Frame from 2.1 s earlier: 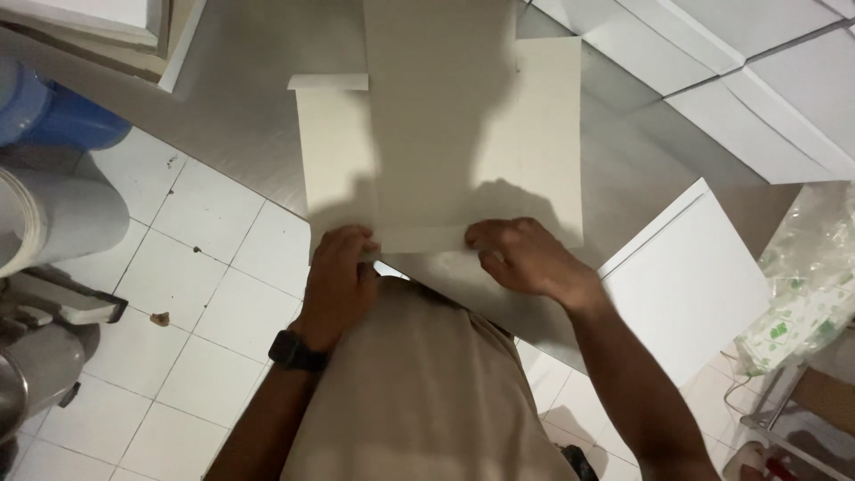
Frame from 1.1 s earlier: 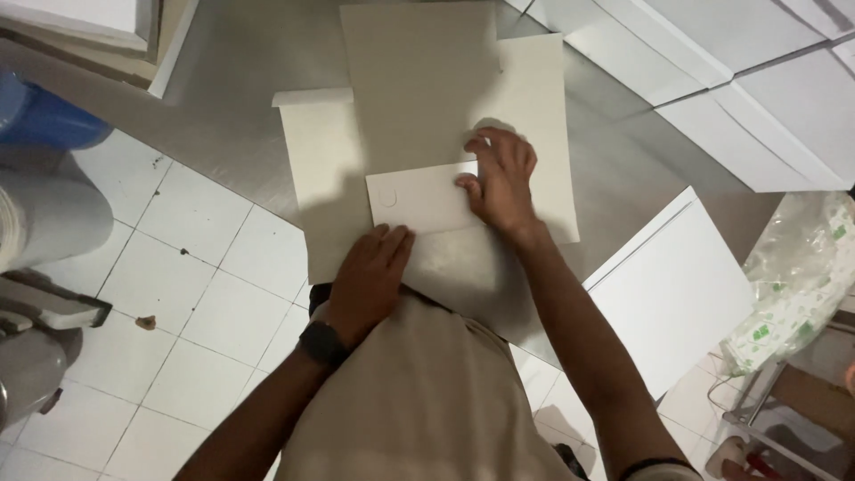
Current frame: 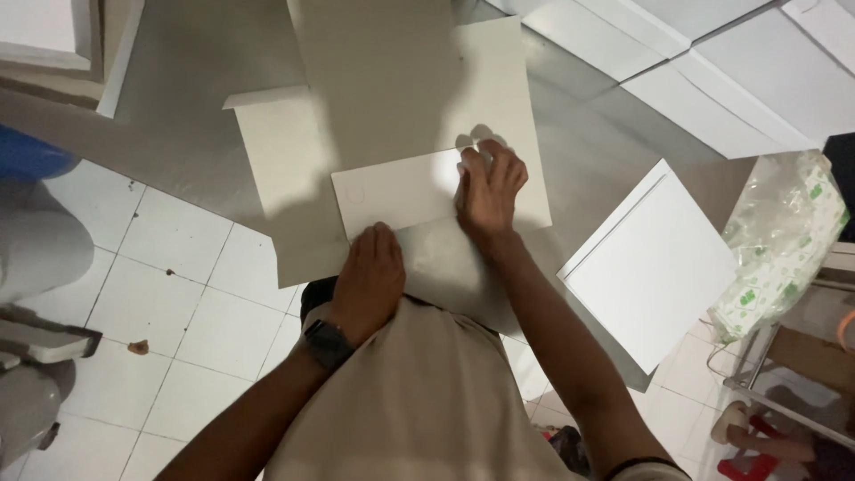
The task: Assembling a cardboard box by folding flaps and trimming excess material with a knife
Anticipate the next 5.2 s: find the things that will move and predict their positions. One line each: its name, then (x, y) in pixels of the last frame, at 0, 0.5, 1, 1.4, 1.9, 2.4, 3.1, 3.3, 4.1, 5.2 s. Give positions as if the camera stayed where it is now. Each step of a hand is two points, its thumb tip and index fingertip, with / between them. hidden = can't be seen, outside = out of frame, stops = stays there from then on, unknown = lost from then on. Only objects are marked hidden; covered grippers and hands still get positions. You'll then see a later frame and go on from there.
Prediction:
die-cut cardboard box blank: (393, 134) (396, 136) (390, 137) (390, 138) (396, 129) (397, 138) (397, 132) (396, 127) (395, 130) (366, 104)
left hand: (392, 257)/(394, 232) (403, 265)/(409, 231) (416, 262)/(417, 229) (426, 256)/(420, 221) (434, 202)/(441, 173) (393, 225)/(403, 226) (448, 277)/(458, 232) (449, 275)/(470, 225) (458, 271)/(468, 227) (434, 234)/(427, 204)
right hand: (461, 167)/(463, 160) (489, 211)/(502, 202) (476, 211)/(496, 189) (477, 212)/(491, 193) (529, 252)/(530, 212) (482, 251)/(478, 234) (482, 228)/(489, 200) (481, 225)/(496, 197) (480, 234)/(519, 181) unknown

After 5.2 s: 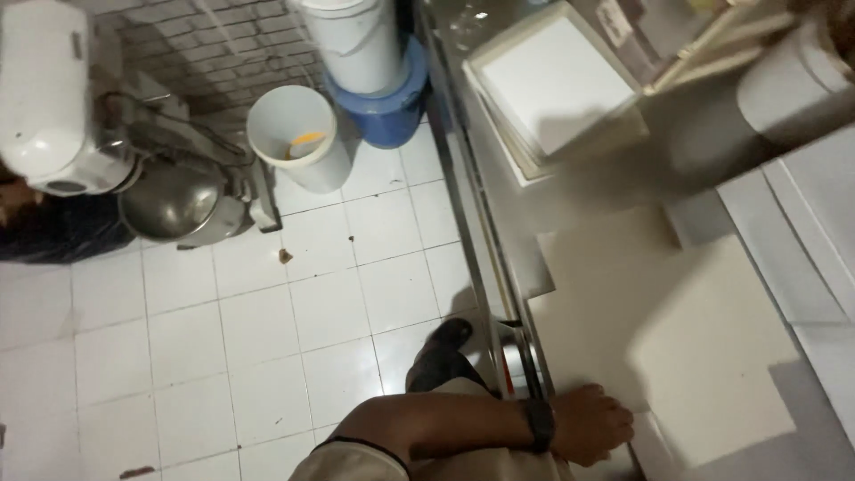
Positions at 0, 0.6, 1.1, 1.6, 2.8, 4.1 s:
die-cut cardboard box blank: (657, 337) (655, 350) (647, 372) (657, 336) (656, 342) (649, 337)
left hand: (607, 457)/(624, 433) (566, 432)/(555, 433) (557, 427)/(559, 414) (625, 479)/(645, 456) (645, 462)/(658, 451) (623, 467)/(676, 449)

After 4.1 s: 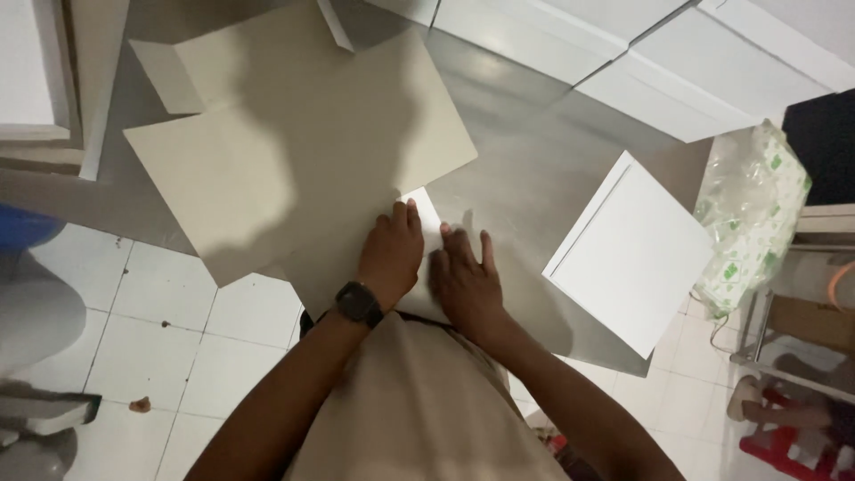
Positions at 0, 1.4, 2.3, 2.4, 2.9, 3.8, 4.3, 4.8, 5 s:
left hand: (405, 255)/(409, 204) (274, 274)/(226, 259) (285, 295)/(276, 289) (286, 298)/(276, 289) (269, 222)/(212, 223) (271, 235)/(210, 226) (279, 267)/(213, 238) (298, 299)/(248, 257) (310, 302)/(268, 269)
right hand: (436, 276)/(443, 255) (437, 257)/(446, 198) (433, 228)/(434, 225) (434, 225)/(433, 226) (418, 192)/(445, 185) (423, 191)/(444, 174) (423, 243)/(436, 197) (410, 241)/(430, 187) (412, 238)/(434, 190)

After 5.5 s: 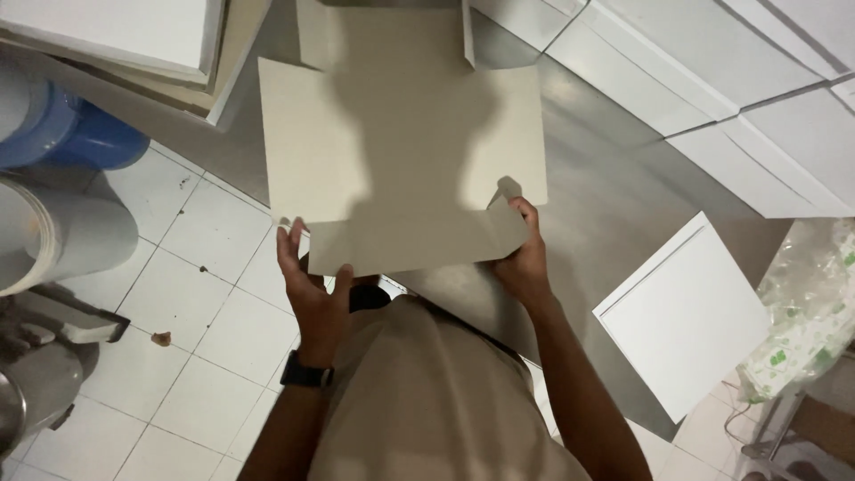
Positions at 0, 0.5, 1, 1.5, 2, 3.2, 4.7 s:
left hand: (350, 269)/(283, 228) (338, 255)/(310, 227) (300, 216)/(300, 202) (288, 217)/(295, 234) (295, 221)/(299, 237) (338, 216)/(321, 184) (331, 212)/(340, 218)
right hand: (480, 242)/(509, 206) (475, 245)/(500, 207) (467, 248)/(491, 211) (467, 248)/(492, 208) (470, 244)/(492, 208) (474, 224)/(483, 195) (472, 212)/(474, 211)

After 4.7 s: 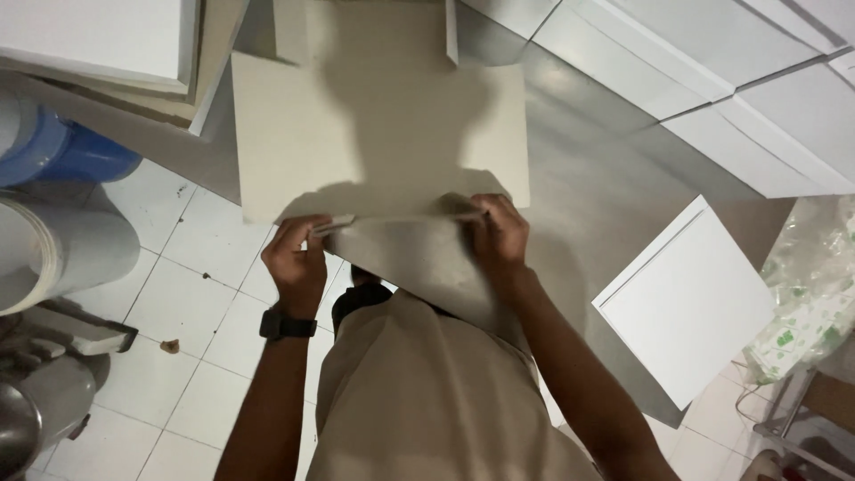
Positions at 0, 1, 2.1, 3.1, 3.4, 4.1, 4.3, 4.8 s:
die-cut cardboard box blank: (385, 139) (386, 135) (394, 142) (391, 139) (385, 131) (386, 124) (387, 111) (374, 105)
left hand: (321, 219)/(329, 225) (326, 213)/(318, 210) (325, 232)/(318, 214) (355, 208)/(319, 213) (424, 234)/(403, 226) (439, 225)/(438, 218) (424, 219)/(416, 218) (403, 211)/(397, 217)
right hand: (464, 211)/(466, 209) (475, 203)/(478, 195) (484, 222)/(477, 186) (458, 223)/(481, 189) (443, 233)/(460, 212) (485, 219)/(500, 205) (472, 218)/(476, 211) (454, 221)/(462, 219)

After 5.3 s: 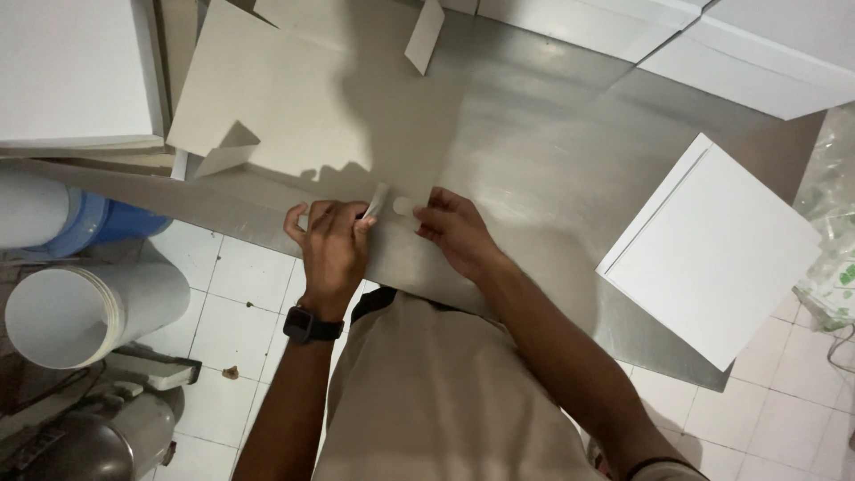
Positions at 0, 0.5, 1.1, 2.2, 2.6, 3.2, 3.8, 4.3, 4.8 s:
left hand: (374, 215)/(367, 212) (367, 213)/(363, 218) (371, 210)/(369, 216) (377, 212)/(374, 202) (381, 208)/(378, 199) (387, 207)/(383, 196) (370, 196)/(372, 202) (350, 250)/(355, 232) (386, 239)/(392, 199)
right hand: (414, 211)/(418, 206) (395, 208)/(402, 200) (389, 203)/(399, 197) (385, 201)/(387, 193) (392, 200)/(395, 190) (401, 163)/(402, 162) (433, 172)/(414, 173) (476, 193)/(471, 193) (492, 128)/(493, 122)

